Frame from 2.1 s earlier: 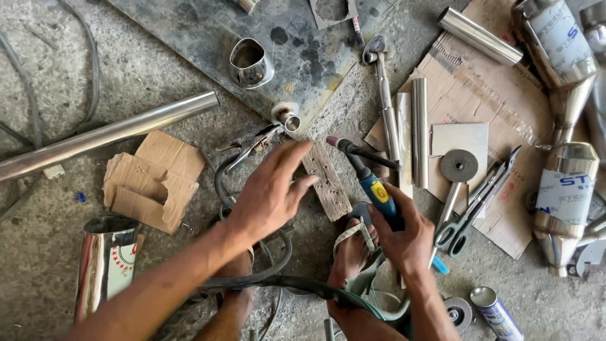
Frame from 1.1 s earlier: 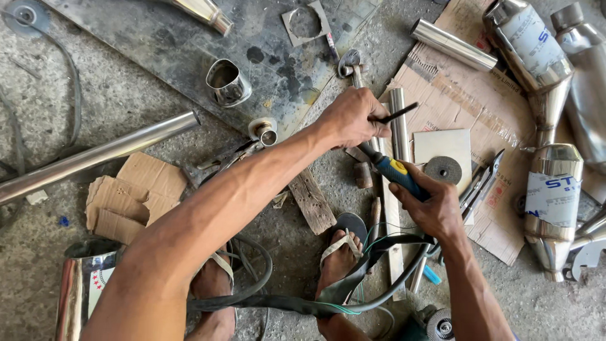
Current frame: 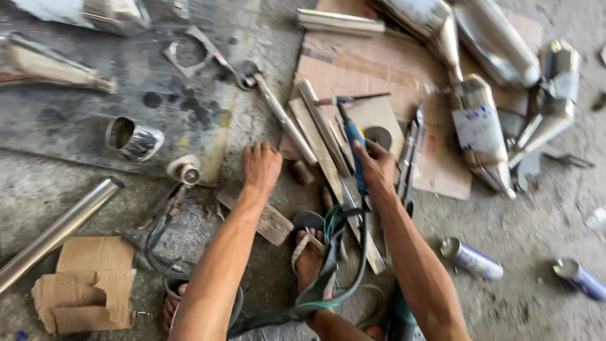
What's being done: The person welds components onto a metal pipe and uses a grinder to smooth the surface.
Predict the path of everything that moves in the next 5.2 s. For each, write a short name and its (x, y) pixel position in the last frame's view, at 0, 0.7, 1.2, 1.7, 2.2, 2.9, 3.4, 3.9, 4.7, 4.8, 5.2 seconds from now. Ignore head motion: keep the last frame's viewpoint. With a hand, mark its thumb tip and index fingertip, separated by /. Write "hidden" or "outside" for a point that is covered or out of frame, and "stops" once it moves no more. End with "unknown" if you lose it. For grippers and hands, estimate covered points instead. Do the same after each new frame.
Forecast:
teal angle grinder: (402, 317) (402, 317) (405, 260) (271, 192) (269, 193) (275, 210) (245, 215) stops
left hand: (272, 150)/(271, 153) (282, 188)/(284, 187) (259, 221)/(252, 216) (270, 225)/(269, 226) (293, 195)/(259, 193) (289, 225)/(268, 204) (272, 236)/(236, 208) (270, 228)/(236, 218) (270, 221)/(235, 221) stops
right hand: (356, 142)/(363, 140) (302, 242)/(304, 238) (396, 293)/(414, 279) (275, 219)/(296, 196) (321, 201)/(317, 205) (304, 230)/(300, 229) (328, 215)/(319, 220) (320, 202)/(318, 190) (315, 201)/(302, 194) (316, 201)/(303, 194) (316, 207)/(303, 201)

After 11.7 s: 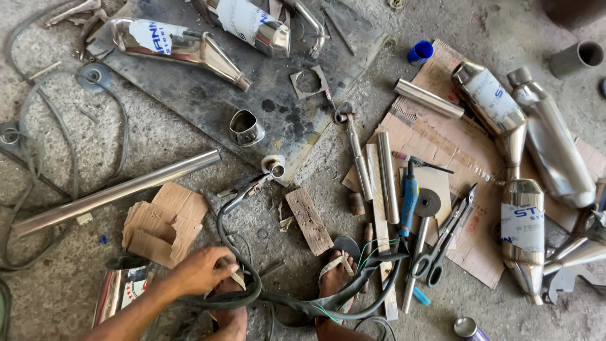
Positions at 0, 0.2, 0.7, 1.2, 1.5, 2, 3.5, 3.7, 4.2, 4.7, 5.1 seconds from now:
blue-handled TIG welding torch: (409, 196) (409, 196) (409, 196) (410, 192) (422, 199) (386, 220) (370, 230) (370, 230) (375, 231) (381, 220) (384, 217)
thin tungsten electrode rod: hidden hidden (327, 202) (324, 199) (323, 190) (295, 180) (351, 214) (357, 205) (350, 214) (316, 170) (331, 162)
left hand: (237, 269)/(234, 268) (241, 272)/(238, 274) (328, 215)/(329, 215) (327, 201)/(326, 199) (329, 196)/(328, 191) (311, 186)/(305, 179) (362, 206)/(358, 202) (363, 202)/(362, 195) (364, 212)/(359, 204) (333, 177)/(333, 170) (319, 175)/(310, 157)

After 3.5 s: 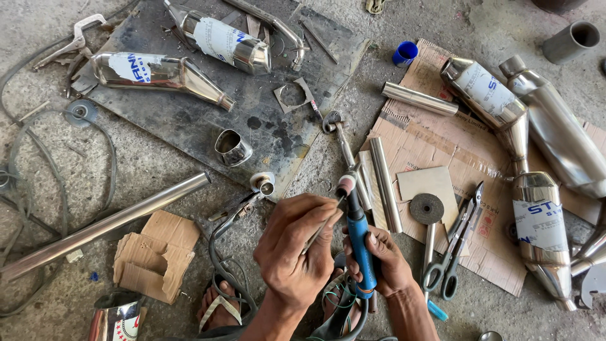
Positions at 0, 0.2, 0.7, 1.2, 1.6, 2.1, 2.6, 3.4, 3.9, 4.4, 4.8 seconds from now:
blue-handled TIG welding torch: (359, 242) (360, 241) (365, 243) (371, 229) (376, 226) (378, 224) (373, 215) (333, 187) (326, 188) (327, 192) (329, 194)
thin tungsten electrode rod: (323, 225) (327, 215) (321, 225) (293, 181) (314, 171) (307, 177) hidden hidden hidden hidden hidden
left hand: (335, 216)/(329, 211) (334, 211)/(331, 203) (337, 222)/(329, 213) (312, 187)/(312, 179) (301, 186)/(293, 168) (278, 180)/(281, 177) (294, 219)/(300, 213) (364, 235)/(350, 217) (352, 221)/(342, 211) (359, 214)/(353, 221) (354, 217)/(348, 225)
right hand: (369, 239)/(342, 232) (370, 238)/(344, 232) (373, 240)/(349, 229) (371, 229)/(358, 232) (376, 223)/(369, 226) (377, 225)/(373, 226) (373, 218)/(369, 220) (325, 190)/(339, 184) (319, 194)/(338, 193) (323, 149)/(317, 149) (327, 151)/(332, 154)

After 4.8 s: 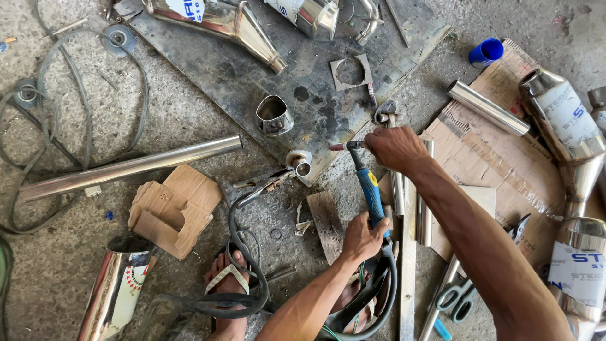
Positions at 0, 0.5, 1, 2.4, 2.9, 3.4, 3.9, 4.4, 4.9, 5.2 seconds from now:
blue-handled TIG welding torch: (370, 192) (368, 193) (390, 190) (414, 194) stops
teal angle grinder: hidden hidden hidden hidden hidden (449, 262) (394, 197) (362, 182) (348, 178) (345, 174)
metal locking pliers with ground cable: (274, 181) (274, 181) (274, 181) (284, 209) (289, 207) (282, 212) (285, 202) (286, 198) stops
small flanged steel pipe fitting: (300, 164) (300, 164) (300, 164) (304, 178) (303, 181) (298, 177) (304, 175) (304, 173) (300, 172) (298, 174)
left hand: (386, 221)/(376, 226) (380, 221)/(370, 226) (393, 246)/(384, 224) (282, 238)/(263, 227) (282, 217)/(272, 224) (282, 225)/(271, 233) (278, 224)/(264, 217) (276, 219)/(264, 212) stops
right hand: (375, 144)/(379, 148) (365, 144)/(374, 157) (378, 205)/(403, 193) unknown

